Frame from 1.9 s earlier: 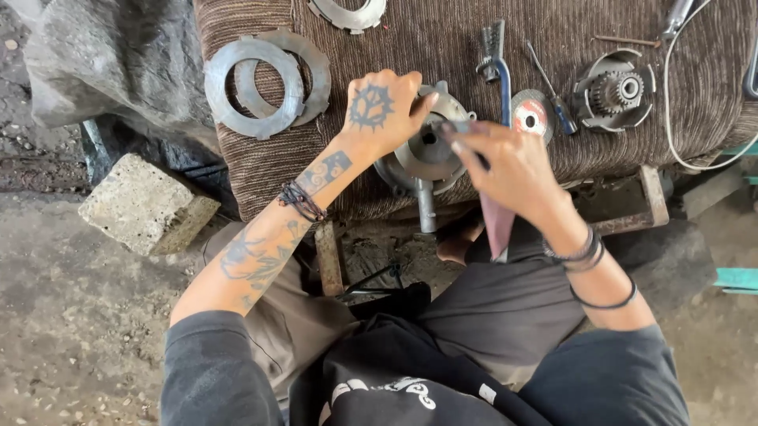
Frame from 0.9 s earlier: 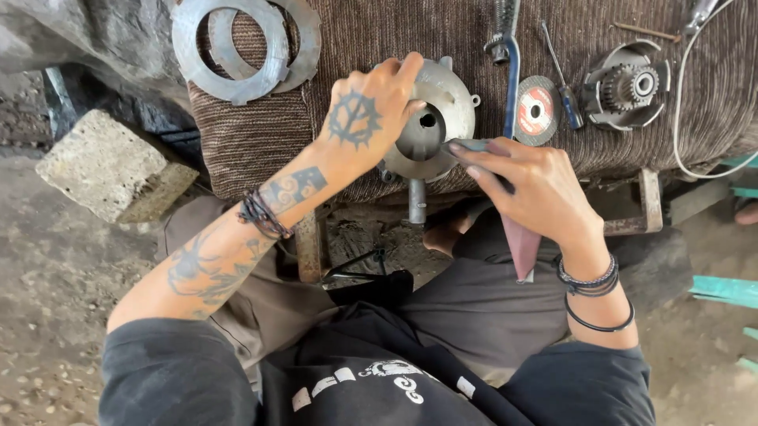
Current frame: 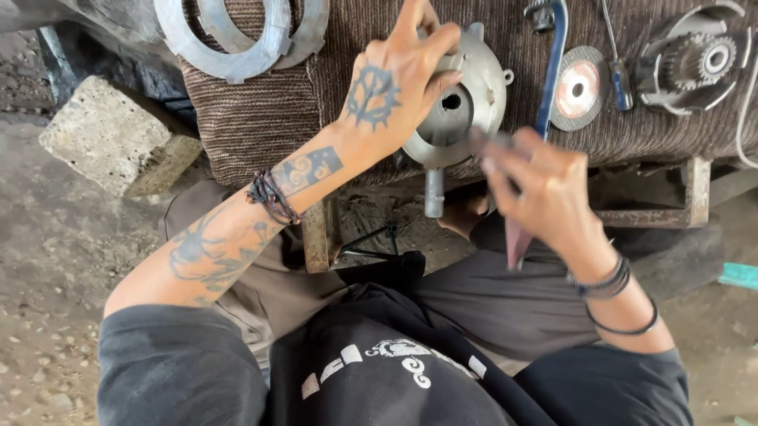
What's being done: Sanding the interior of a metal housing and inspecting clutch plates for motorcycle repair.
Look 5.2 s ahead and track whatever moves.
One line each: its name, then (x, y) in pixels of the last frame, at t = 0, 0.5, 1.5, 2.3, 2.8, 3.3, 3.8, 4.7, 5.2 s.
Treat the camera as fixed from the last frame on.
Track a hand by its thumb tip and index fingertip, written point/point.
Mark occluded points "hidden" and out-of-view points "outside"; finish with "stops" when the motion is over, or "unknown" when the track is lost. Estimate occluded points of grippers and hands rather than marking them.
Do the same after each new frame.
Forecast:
folded maroon sandpaper: (512, 219) (519, 213) (509, 223) (503, 242) (505, 223) (515, 205) (509, 216) (520, 226) (517, 224)
left hand: (470, 65)/(442, 56) (468, 57)/(440, 43) (453, 53)/(452, 28) (447, 47)/(442, 23) (441, 49)/(436, 28) (459, 42)/(437, 28) (454, 39)/(439, 26) (462, 41)/(443, 27) (459, 46)/(443, 31)
right hand: (491, 155)/(480, 142) (499, 146)/(492, 128) (471, 159)/(468, 146) (459, 175)/(453, 168) (478, 155)/(477, 149) (494, 128)/(491, 112) (490, 135)/(481, 123) (492, 151)/(474, 131) (487, 151)/(477, 132)

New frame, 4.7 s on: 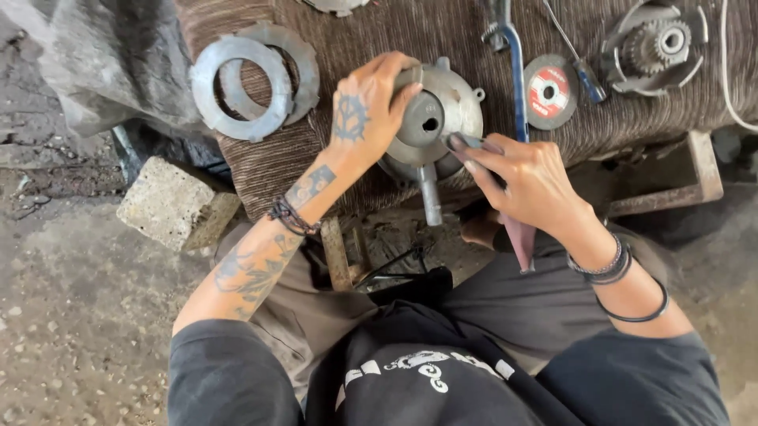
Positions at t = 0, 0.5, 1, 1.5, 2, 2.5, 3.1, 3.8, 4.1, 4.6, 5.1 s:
folded maroon sandpaper: (513, 222) (511, 221) (501, 214) (478, 231) (476, 222) (471, 237) (461, 238) (463, 241) (481, 229) (548, 161) (526, 177)
left hand: (427, 78)/(413, 71) (427, 83)/(414, 73) (427, 90)/(414, 77) (425, 88)/(414, 75) (428, 87)/(411, 77) (426, 86)/(411, 77) (424, 84)/(412, 75) (423, 81)/(407, 73) (422, 80)/(406, 71) (414, 81)/(398, 73) (412, 103)/(370, 117)
right hand: (474, 161)/(455, 148) (468, 162)/(459, 147) (466, 155)/(457, 144) (444, 172)/(444, 166) (449, 156)/(446, 148) (442, 172)/(440, 164) (424, 172)/(422, 158) (430, 183)/(429, 172) (445, 165)/(441, 159) (559, 112)/(541, 150) (523, 131)/(510, 136)

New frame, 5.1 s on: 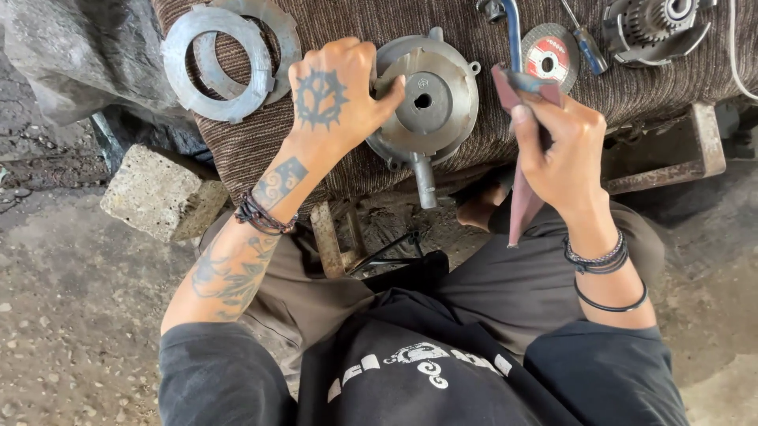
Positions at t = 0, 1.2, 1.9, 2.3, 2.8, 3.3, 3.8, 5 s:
folded maroon sandpaper: (525, 154) (485, 215) (493, 209) (483, 191) (476, 206) (475, 207) (481, 202) (482, 178)
left hand: (403, 76)/(358, 92) (429, 54)/(402, 47) (430, 62)/(405, 48) (429, 71)/(402, 51) (429, 72)/(409, 49) (430, 67)/(410, 39) (430, 62)/(410, 47) unknown
right hand: (522, 104)/(508, 110) (455, 160)/(439, 151) (462, 149)/(453, 138) (467, 114)/(464, 110) (462, 135)/(456, 117) (460, 131)/(455, 117) (460, 137)/(456, 131) (468, 116)/(471, 110)

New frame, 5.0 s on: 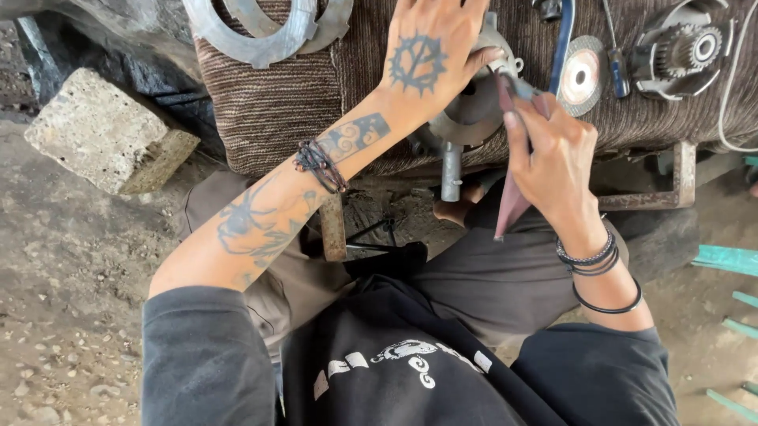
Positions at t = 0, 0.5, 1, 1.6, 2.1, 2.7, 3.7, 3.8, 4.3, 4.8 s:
folded maroon sandpaper: (512, 178) (504, 180) (506, 181) (504, 193) (507, 190) (524, 176) (483, 197) (482, 176) (529, 175) (519, 169)
right hand: (514, 111)/(512, 106) (501, 119)/(502, 114) (500, 116)/(498, 109) (497, 125)/(481, 103) (498, 127)/(491, 114) (503, 126)/(495, 114) (481, 136)/(479, 120) (479, 130)/(481, 120) (527, 123)/(522, 88) (509, 118)/(482, 91)

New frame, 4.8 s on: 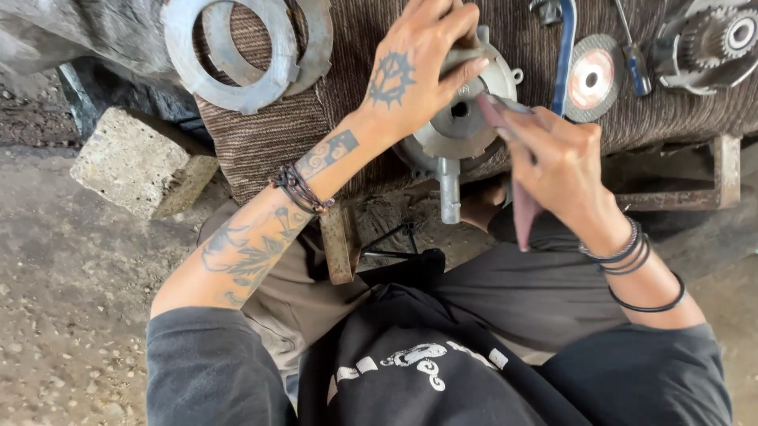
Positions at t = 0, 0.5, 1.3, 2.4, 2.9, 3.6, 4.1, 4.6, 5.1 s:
folded maroon sandpaper: (520, 187) (514, 191) (500, 210) (514, 219) (554, 172) (541, 140) (574, 192) (524, 159) (532, 176)
round metal housing with spout: (458, 110) (469, 113) (472, 110) (476, 121) (477, 125) (464, 130) (524, 228) (502, 254) (502, 254)
left hand: (496, 56)/(455, 50) (497, 53)/(452, 49) (493, 69)/(456, 55) (496, 63)/(455, 53) (480, 56)/(451, 42) (446, 50)/(419, 41) (541, 113)/(494, 87) (491, 95)/(474, 107) (499, 110)/(488, 79)
right hand: (508, 133)/(476, 109) (500, 131)/(475, 111) (500, 140)/(468, 121) (500, 144)/(475, 135) (547, 117)/(520, 83) (517, 127)/(502, 82) (577, 145)/(539, 76) (526, 128)/(526, 75) (515, 127)/(540, 75)

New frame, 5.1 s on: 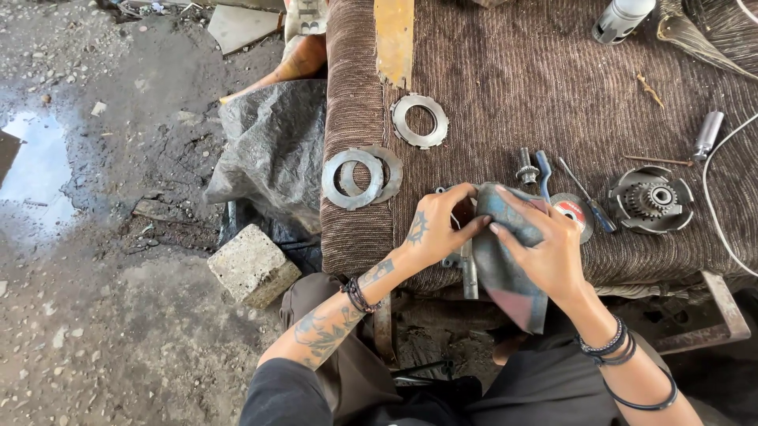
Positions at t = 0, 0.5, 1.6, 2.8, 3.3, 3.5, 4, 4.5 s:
folded maroon sandpaper: (512, 254) (500, 253) (487, 234) (502, 230) (487, 236) (487, 239) (486, 240) (501, 242)
left hand: (487, 216)/(480, 201) (486, 210)/(477, 203) (476, 197)/(467, 172) (489, 230)/(487, 213) (498, 240)/(489, 209) (499, 234)/(494, 213) (491, 231)/(495, 207) (493, 238)/(504, 197)
right hand: (496, 224)/(500, 193) (494, 221)/(487, 203) (521, 225)/(501, 219) (517, 224)/(502, 213) (508, 237)/(506, 245) (504, 244)/(502, 238) (476, 288)/(480, 227) (475, 257)/(486, 226)

